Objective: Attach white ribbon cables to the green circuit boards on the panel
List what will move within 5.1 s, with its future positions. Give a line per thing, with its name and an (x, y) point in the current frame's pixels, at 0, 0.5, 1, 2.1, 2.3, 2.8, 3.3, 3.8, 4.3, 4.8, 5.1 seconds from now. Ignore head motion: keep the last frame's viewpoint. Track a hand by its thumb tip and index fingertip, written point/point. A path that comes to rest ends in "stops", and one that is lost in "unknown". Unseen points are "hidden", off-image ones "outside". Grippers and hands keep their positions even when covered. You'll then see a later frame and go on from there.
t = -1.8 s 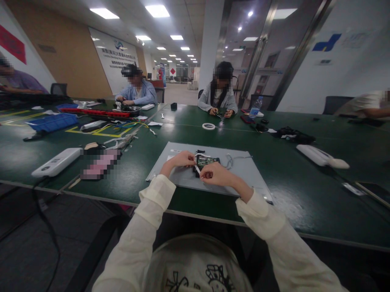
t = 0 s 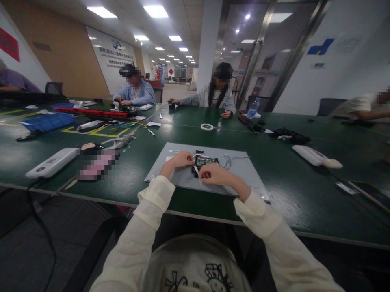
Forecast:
white tape roll: (207, 127) (207, 127) (207, 127) (208, 133) (207, 136) (203, 154) (204, 157) (204, 153) (201, 150) stops
left hand: (192, 164)/(191, 164) (191, 161)/(190, 163) (191, 161)/(190, 163) (191, 158)/(192, 159) (192, 148)/(191, 141) (201, 154)/(200, 156) (197, 155)/(196, 157) (193, 151)/(193, 153) (189, 147)/(187, 149) (190, 144)/(191, 150) (190, 145)/(191, 151)
right hand: (204, 181)/(202, 181) (209, 164)/(208, 165) (216, 134)/(213, 131) (208, 135)/(209, 136) (209, 136)/(210, 138) (209, 157)/(207, 157) (211, 161)/(206, 160) (216, 158)/(210, 154) (226, 152)/(217, 149) (236, 147)/(211, 144) (223, 150)/(210, 147)

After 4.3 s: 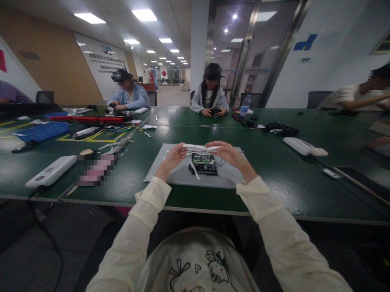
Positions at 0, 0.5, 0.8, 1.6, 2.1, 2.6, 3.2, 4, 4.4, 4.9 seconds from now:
white tape roll: (196, 148) (196, 146) (196, 147) (203, 148) (202, 154) (203, 153) (206, 151) (213, 147) (213, 147) (209, 147)
left hand: (184, 146)/(182, 148) (185, 143)/(186, 148) (185, 144)/(187, 149) (186, 143)/(187, 145) (195, 153)/(193, 156) (191, 150)/(190, 153) (189, 147)/(189, 151) (190, 147)/(191, 152) (189, 149)/(190, 153) (187, 147)/(188, 151)
right hand: (219, 148)/(210, 145) (227, 142)/(205, 141) (216, 145)/(204, 144) (209, 150)/(209, 153) (206, 154)/(206, 157) (209, 155)/(206, 157) (209, 152)/(210, 155) (212, 149)/(212, 150) (211, 150)/(211, 150) (211, 149)/(208, 148)

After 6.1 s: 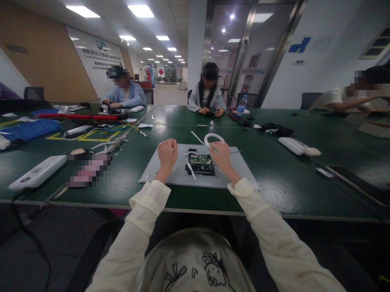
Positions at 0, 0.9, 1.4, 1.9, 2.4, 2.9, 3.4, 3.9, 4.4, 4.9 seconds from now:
white tape roll: (214, 141) (213, 140) (210, 143) (208, 142) (206, 143) (202, 144) (205, 140) (206, 136) (205, 131) (205, 131)
white tape strip: hidden hidden hidden hidden (201, 144) (193, 143) (189, 141) (191, 143) stops
left hand: (176, 143)/(177, 144) (205, 150)/(205, 151) (203, 151)/(204, 153) (203, 148)/(203, 153) (204, 145)/(203, 151) (196, 140)/(195, 145) (191, 140)/(191, 140) (194, 142)/(195, 142) (195, 144)/(196, 143) (196, 143)/(196, 138)
right hand: (209, 148)/(207, 146) (208, 149)/(205, 147) (206, 150)/(203, 149) (206, 149)/(203, 146) (206, 147)/(203, 146) (206, 148)/(203, 150) (205, 142)/(205, 141) (208, 140)/(207, 135) (207, 142)/(207, 136) (198, 133)/(193, 141)

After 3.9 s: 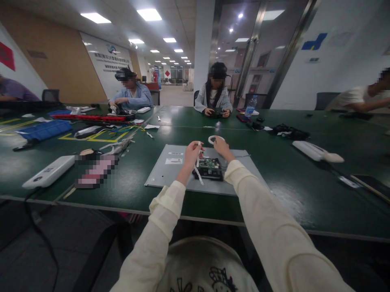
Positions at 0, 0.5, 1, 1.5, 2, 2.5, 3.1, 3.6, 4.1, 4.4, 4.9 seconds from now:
white tape strip: (199, 146) (201, 146) (201, 147) (210, 157) (208, 160) (218, 150) (216, 143) (217, 143) (218, 144) (227, 141) (220, 144)
left hand: (202, 146)/(203, 145) (203, 148)/(204, 146) (204, 146)/(204, 141) (215, 154)/(211, 143) (214, 150)/(210, 142) (218, 153)/(220, 158) (215, 150)/(217, 154) (215, 149)/(218, 153) (217, 152)/(217, 146) (221, 158)/(222, 153) (219, 152)/(221, 160)
right hand: (216, 142)/(215, 137) (215, 145)/(215, 138) (206, 136)/(201, 144) (214, 146)/(214, 151) (213, 148)/(209, 149) (222, 141)/(219, 142) (225, 139)/(214, 142) (216, 144)/(212, 141) (216, 145)/(212, 140) (227, 139)/(225, 134) (218, 143)/(216, 139)

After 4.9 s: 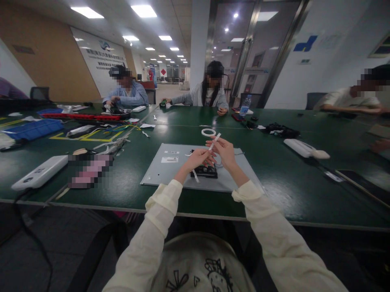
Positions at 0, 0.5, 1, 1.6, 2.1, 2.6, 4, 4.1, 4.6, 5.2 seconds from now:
left hand: (214, 150)/(215, 157) (214, 150)/(215, 157) (211, 147)/(211, 145) (213, 149)/(213, 159) (216, 153)/(216, 161) (213, 150)/(214, 157) (211, 148)/(210, 156) (213, 150)/(212, 157) (213, 151)/(212, 158) (212, 152)/(213, 152)
right hand: (213, 141)/(211, 137) (213, 140)/(211, 137) (216, 139)/(214, 135) (217, 138)/(211, 138) (225, 137)/(224, 135) (215, 141)/(212, 136) (230, 133)/(211, 134) (230, 133)/(214, 133) (218, 142)/(213, 141) (222, 141)/(214, 140)

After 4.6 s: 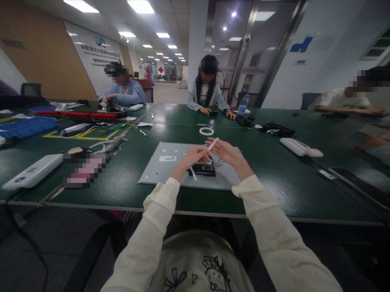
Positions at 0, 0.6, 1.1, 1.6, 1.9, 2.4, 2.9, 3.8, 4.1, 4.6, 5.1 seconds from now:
white tape strip: (213, 144) (216, 146) (211, 143) (212, 145) (211, 147) (211, 147) (211, 148) (211, 147) (211, 148) (215, 169) (213, 171)
left hand: (211, 150)/(210, 156) (210, 151)/(211, 150) (210, 149)/(211, 148) (208, 149)/(210, 153) (208, 150)/(209, 153) (209, 150)/(211, 153) (210, 152)/(210, 148) (209, 149)/(207, 156) (208, 151)/(207, 158) (209, 172)/(208, 181) (209, 173)/(207, 182)
right hand: (216, 141)/(211, 140) (220, 139)/(212, 138) (218, 138)/(210, 135) (220, 137)/(218, 134) (215, 141)/(212, 141) (214, 139)/(212, 139) (216, 141)/(213, 138) (215, 141)/(212, 140) (216, 142)/(212, 142) (220, 163)/(220, 162) (217, 165)/(219, 165)

